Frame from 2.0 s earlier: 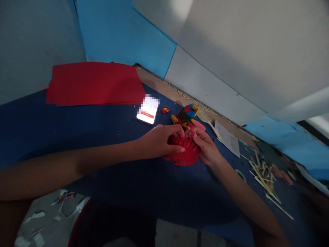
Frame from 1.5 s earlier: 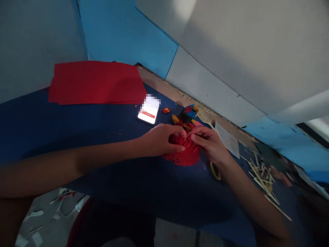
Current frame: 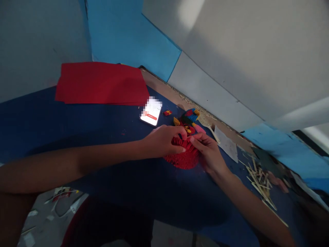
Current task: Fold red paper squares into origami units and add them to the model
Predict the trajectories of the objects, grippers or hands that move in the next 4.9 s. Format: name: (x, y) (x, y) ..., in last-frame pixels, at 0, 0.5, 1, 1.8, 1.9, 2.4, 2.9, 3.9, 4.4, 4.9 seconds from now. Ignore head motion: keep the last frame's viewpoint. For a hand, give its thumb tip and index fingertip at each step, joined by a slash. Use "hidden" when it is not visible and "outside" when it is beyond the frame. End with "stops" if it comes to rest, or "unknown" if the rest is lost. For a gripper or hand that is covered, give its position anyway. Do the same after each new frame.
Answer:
folded red origami unit: hidden hidden hidden hidden hidden hidden (199, 162) (190, 146) stops
left hand: (185, 150)/(184, 141) (186, 150)/(185, 143) (186, 152)/(183, 142) (186, 156)/(183, 143) (186, 156)/(183, 143) (187, 159)/(184, 144) (188, 157)/(179, 148) (190, 155)/(184, 152) stops
right hand: (190, 138)/(191, 140) (191, 140)/(192, 141) (188, 144)/(188, 143) (187, 151)/(185, 148) (187, 152)/(185, 149) (188, 154)/(186, 150) (200, 168)/(198, 163) (194, 147)/(191, 143) (193, 144)/(189, 141) (192, 143)/(191, 140)

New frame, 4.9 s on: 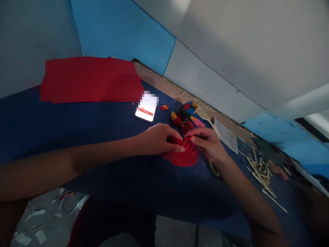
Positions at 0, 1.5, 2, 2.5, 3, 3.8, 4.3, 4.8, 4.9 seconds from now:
folded red origami unit: (187, 139) (181, 143) (185, 139) (187, 137) (184, 136) (181, 136) (177, 140) (178, 138) (179, 137)
left hand: (186, 150)/(180, 149) (183, 150)/(179, 150) (185, 152)/(179, 142) (183, 150)/(178, 146) (182, 149)/(176, 148) (181, 149)/(170, 148) (181, 151)/(169, 149) (181, 152)/(166, 147) (182, 152)/(167, 147)
right hand: (189, 138)/(188, 135) (185, 144)/(180, 143) (189, 137)/(190, 133) (189, 136)/(190, 133) (185, 136)/(186, 134) (181, 136)/(183, 134) (180, 141)/(177, 141) (180, 139)/(179, 139) (180, 139)/(180, 138)

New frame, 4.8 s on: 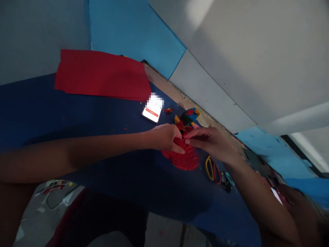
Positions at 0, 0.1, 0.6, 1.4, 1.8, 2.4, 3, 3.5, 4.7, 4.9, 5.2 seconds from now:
red round origami model: (182, 154) (183, 153) (182, 155) (183, 156) (183, 156) (183, 155) (184, 155) (185, 146) (186, 150) stops
left hand: (186, 154)/(172, 148) (187, 153)/(172, 148) (185, 154)/(173, 150) (186, 155)/(173, 150) (185, 155)/(173, 151) (185, 153)/(172, 150) (185, 153)/(174, 152) (192, 136)/(184, 138) (185, 152)/(182, 144) (185, 154)/(181, 146) (185, 151)/(182, 140)
right hand: (186, 142)/(185, 141) (186, 142)/(185, 140) (189, 145)/(185, 146) (187, 145)/(186, 145) (188, 148)/(185, 149) (185, 144)/(186, 147) (186, 148)/(184, 149) (190, 144)/(187, 141) (193, 140)/(189, 141) (191, 143)/(188, 143) (191, 139)/(187, 137)

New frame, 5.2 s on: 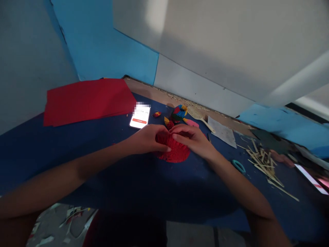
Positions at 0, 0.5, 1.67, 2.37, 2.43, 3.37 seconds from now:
red round origami model: (173, 147) (171, 144) (172, 145) (167, 126) (167, 126) (177, 134)
left hand: (171, 150)/(168, 139) (171, 149)/(166, 135) (170, 150)/(166, 132) unknown
right hand: (173, 136)/(171, 135) (171, 135)/(169, 134) (166, 137)/(167, 139) (186, 120)/(176, 119) (186, 120)/(176, 119) (190, 116)/(191, 114)

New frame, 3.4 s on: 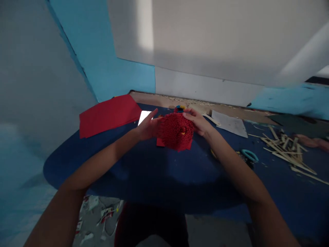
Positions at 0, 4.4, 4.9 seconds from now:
red round origami model: (175, 131) (181, 112) (181, 112)
right hand: (182, 114)/(185, 112) (191, 99)/(188, 104) (198, 108)/(197, 109)

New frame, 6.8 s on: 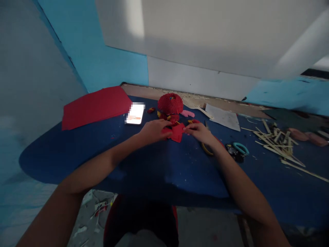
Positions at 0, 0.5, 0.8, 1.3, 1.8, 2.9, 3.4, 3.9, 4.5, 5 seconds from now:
left hand: (171, 132)/(171, 125) (175, 135)/(170, 131) (176, 135)/(174, 133) (178, 134)/(178, 131) (174, 135)/(174, 136) (173, 135)/(175, 135) (175, 131)/(177, 130) (176, 134)/(178, 134) (176, 137)/(178, 138) (176, 137)/(175, 139)
right hand: (183, 130)/(183, 133) (177, 133)/(176, 133) (177, 133)/(176, 130) (180, 130)/(180, 130) (179, 133)/(177, 134) (178, 137)/(174, 137) (177, 134)/(177, 130) (179, 135)/(179, 134) (182, 136)/(180, 139) (178, 139)/(175, 134)

